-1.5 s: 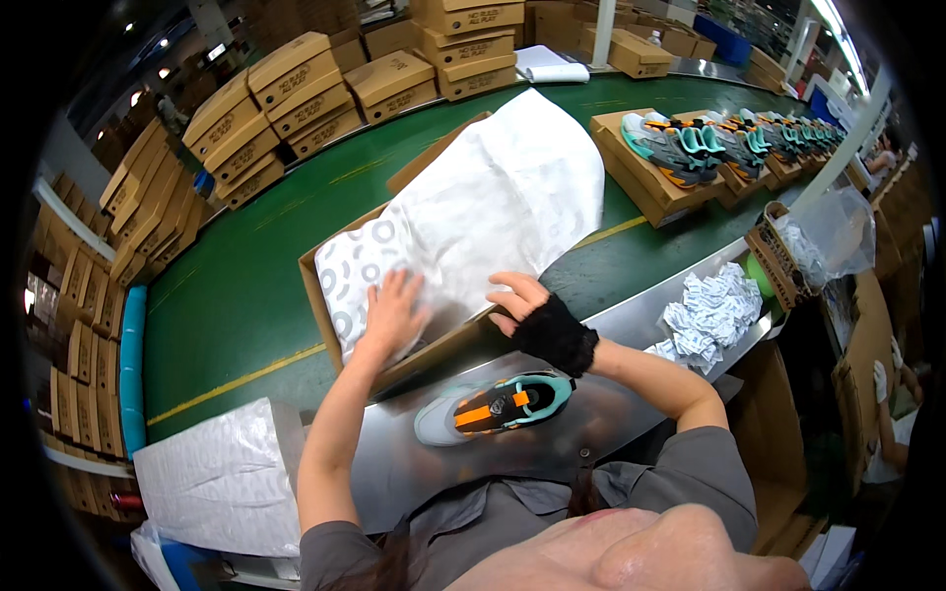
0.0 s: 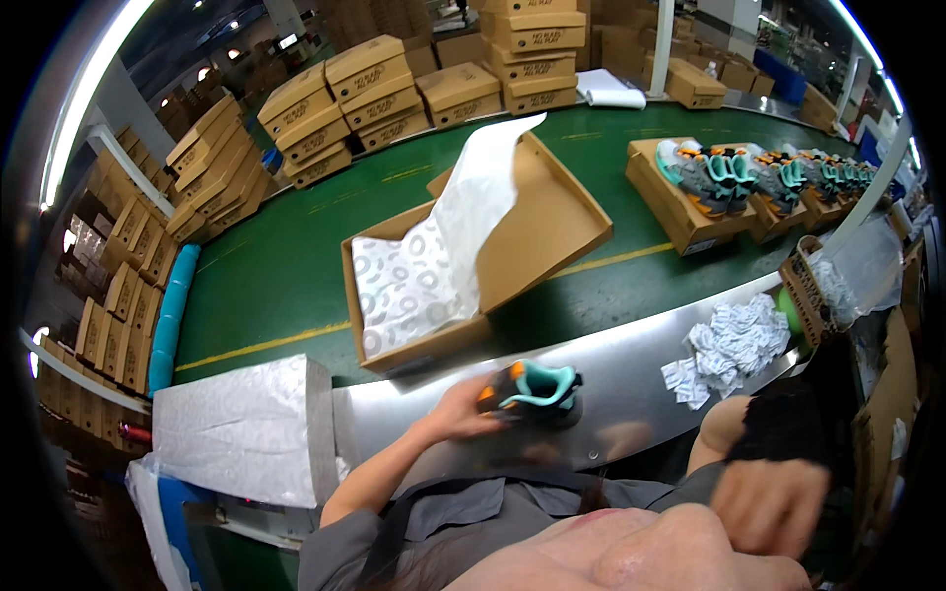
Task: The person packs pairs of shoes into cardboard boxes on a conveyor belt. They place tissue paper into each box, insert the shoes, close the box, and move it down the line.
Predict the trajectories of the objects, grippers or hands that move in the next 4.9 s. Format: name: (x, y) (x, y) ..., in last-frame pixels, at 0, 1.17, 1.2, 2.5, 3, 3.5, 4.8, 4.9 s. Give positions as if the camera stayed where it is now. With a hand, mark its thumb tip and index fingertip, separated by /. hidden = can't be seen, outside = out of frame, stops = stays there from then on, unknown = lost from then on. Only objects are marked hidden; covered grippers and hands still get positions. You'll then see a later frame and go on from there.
brown cardboard shoe box: (466, 266) (410, 281) (409, 284) (477, 320) (485, 322) (337, 339) hidden hidden
brown cardboard shoe box: (683, 207) (683, 207) (683, 207) (683, 207) (683, 207) (654, 209) (645, 283) (645, 283)
grey, teal and orange sneaker: (693, 177) (693, 177) (693, 177) (693, 177) (693, 177) (693, 177) (588, 235) (557, 267)
grey, teal and orange sneaker: (724, 170) (724, 170) (724, 170) (724, 170) (724, 170) (724, 170) (635, 220) (610, 242)
left hand: (504, 424)/(504, 378) (362, 318)/(370, 317) (362, 317)/(370, 316) (401, 342)/(412, 336) (413, 316)/(437, 314) (259, 373)/(283, 350) (336, 379)/(327, 363) (357, 369)/(347, 351)
right hand: (785, 566)/(780, 573) (439, 355)/(441, 297) (438, 358)/(442, 299) (529, 386)/(513, 340) (564, 366)/(562, 332) (666, 227)/(669, 243) (594, 274)/(614, 251) (584, 313)/(603, 285)

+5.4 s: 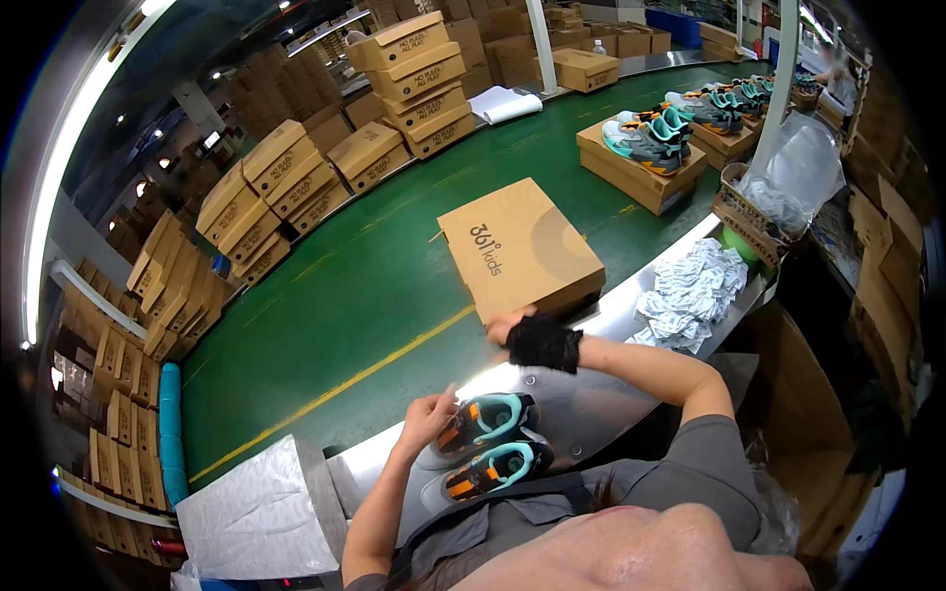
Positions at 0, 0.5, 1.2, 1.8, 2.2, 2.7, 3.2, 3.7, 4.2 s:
brown cardboard shoe box: (520, 254) (473, 263) (485, 282) stops
small white desiccant packet: hidden hidden (617, 343) (432, 370) (432, 370) (432, 370) (432, 370) hidden hidden
white patterned tissue sheet: (254, 514) (254, 514) (254, 514) (254, 515) (251, 505) (231, 455) (392, 267) (478, 281) (462, 265)
left hand: (455, 391)/(455, 406) (475, 365)/(467, 357) (290, 454)/(285, 447) (306, 497)/(280, 492) (270, 496)/(268, 499) (172, 412)/(179, 400) (399, 304)/(374, 275) (342, 393)/(332, 394) (385, 377)/(386, 375)
right hand: (508, 368)/(501, 346) (543, 287)/(549, 254) (614, 349)/(617, 340) (459, 385)/(455, 376) (463, 373)/(458, 367) (427, 395)/(407, 365) (478, 219)/(485, 213) (665, 189)/(671, 193) (531, 469)/(523, 462)

